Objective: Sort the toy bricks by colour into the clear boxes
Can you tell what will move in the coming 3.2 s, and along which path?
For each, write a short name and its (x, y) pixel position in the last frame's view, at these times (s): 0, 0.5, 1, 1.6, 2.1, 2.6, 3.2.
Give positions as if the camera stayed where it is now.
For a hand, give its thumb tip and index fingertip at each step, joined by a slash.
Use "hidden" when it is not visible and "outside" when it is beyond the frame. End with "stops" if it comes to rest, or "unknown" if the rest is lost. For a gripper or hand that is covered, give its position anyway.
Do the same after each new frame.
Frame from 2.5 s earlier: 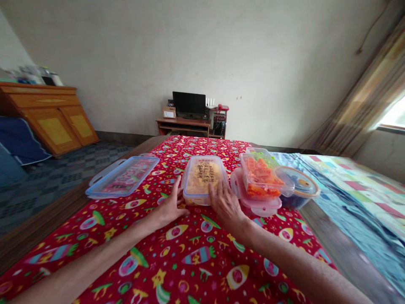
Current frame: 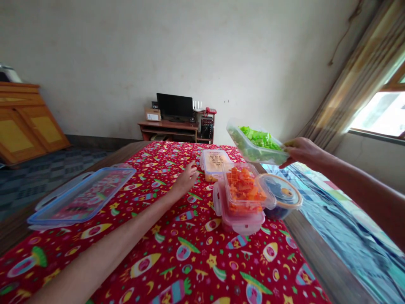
clear box of green bricks: hidden (181, 210) (164, 245) (164, 247) (164, 247) (164, 247) (167, 244)
clear blue-rimmed lid with black writing: (85, 196) (85, 196) (85, 196) (86, 194) (84, 191) (100, 166) (155, 235)
left hand: (200, 172)/(195, 161) (121, 204)/(153, 183) (137, 219)/(147, 223) (103, 213)/(98, 210) (92, 200)/(84, 201) outside/(15, 201) (117, 283)/(111, 301)

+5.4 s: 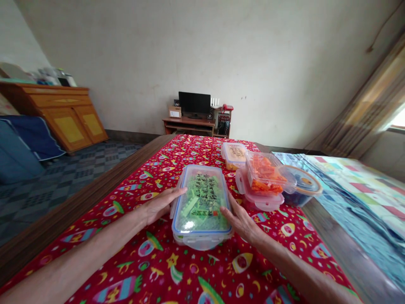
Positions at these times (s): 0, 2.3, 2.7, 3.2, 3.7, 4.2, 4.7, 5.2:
clear box of green bricks: (202, 209) (274, 156) stops
clear blue-rimmed lid with black writing: (202, 200) (273, 153) stops
clear box of orange bricks: (265, 173) (265, 173) (265, 173) (268, 175) (267, 172) (247, 163) (293, 180) (228, 173)
right hand: (222, 206)/(222, 187) (285, 166)/(289, 166) (295, 157)/(299, 161) (303, 176)/(302, 180) (282, 168)/(280, 167) (259, 163)/(255, 157) (311, 178)/(308, 168) (243, 171)/(243, 173)

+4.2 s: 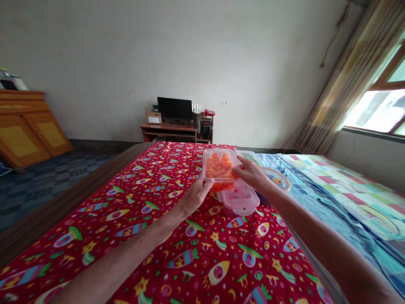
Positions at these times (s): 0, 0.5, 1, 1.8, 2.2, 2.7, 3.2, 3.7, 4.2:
clear box of orange bricks: (221, 170) (262, 183) (205, 182) (204, 187) (203, 184) stops
left hand: (215, 177)/(210, 158) (255, 214)/(246, 181) (195, 187)/(193, 169) (191, 196)/(182, 180) (197, 196)/(197, 189) (194, 197)/(195, 180) (161, 200)/(167, 198) (165, 206)/(175, 201) (164, 205)/(173, 200)
right hand: (232, 169)/(230, 163) (275, 181)/(275, 171) (219, 178)/(219, 179) (226, 177)/(223, 182) (266, 188)/(268, 176) (268, 192)/(267, 176) (204, 236)/(211, 244) (185, 236)/(191, 238) (186, 238)/(191, 240)

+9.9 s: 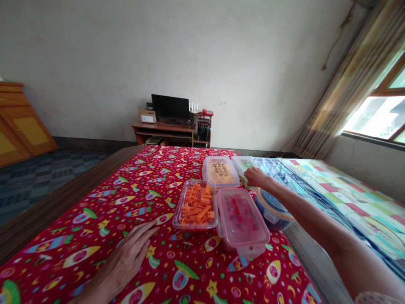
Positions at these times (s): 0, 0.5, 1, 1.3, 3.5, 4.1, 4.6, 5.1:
clear box of green bricks: hidden (245, 169) (246, 169) (247, 172) hidden (145, 277) outside outside
clear blue-rimmed lid with black writing: hidden (245, 166) (246, 166) (247, 167) hidden (147, 260) outside outside
left hand: (147, 241)/(159, 229) (148, 240)/(159, 230) (147, 240)/(159, 230) (148, 240)/(159, 229) (147, 238)/(158, 225) (63, 220)/(97, 192) (75, 272)/(87, 247) (73, 274)/(83, 250)

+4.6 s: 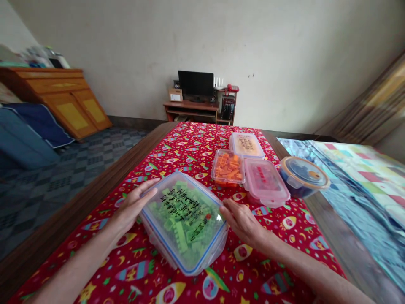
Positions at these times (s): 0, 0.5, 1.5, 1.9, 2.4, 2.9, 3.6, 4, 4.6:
left hand: (160, 189)/(160, 181) (159, 190)/(158, 182) (163, 189)/(163, 191) (162, 189)/(161, 184) (163, 188)/(161, 183) (161, 188)/(160, 183) (163, 186)/(161, 183) (167, 188)/(163, 181) (167, 189)/(165, 185)
right hand: (222, 209)/(225, 216) (226, 229)/(230, 245) (226, 230)/(226, 246) (224, 245)/(221, 251) (228, 246)/(226, 251) (229, 243)/(228, 250) (229, 239)/(228, 251) (231, 237)/(229, 251) (225, 242)/(229, 221)

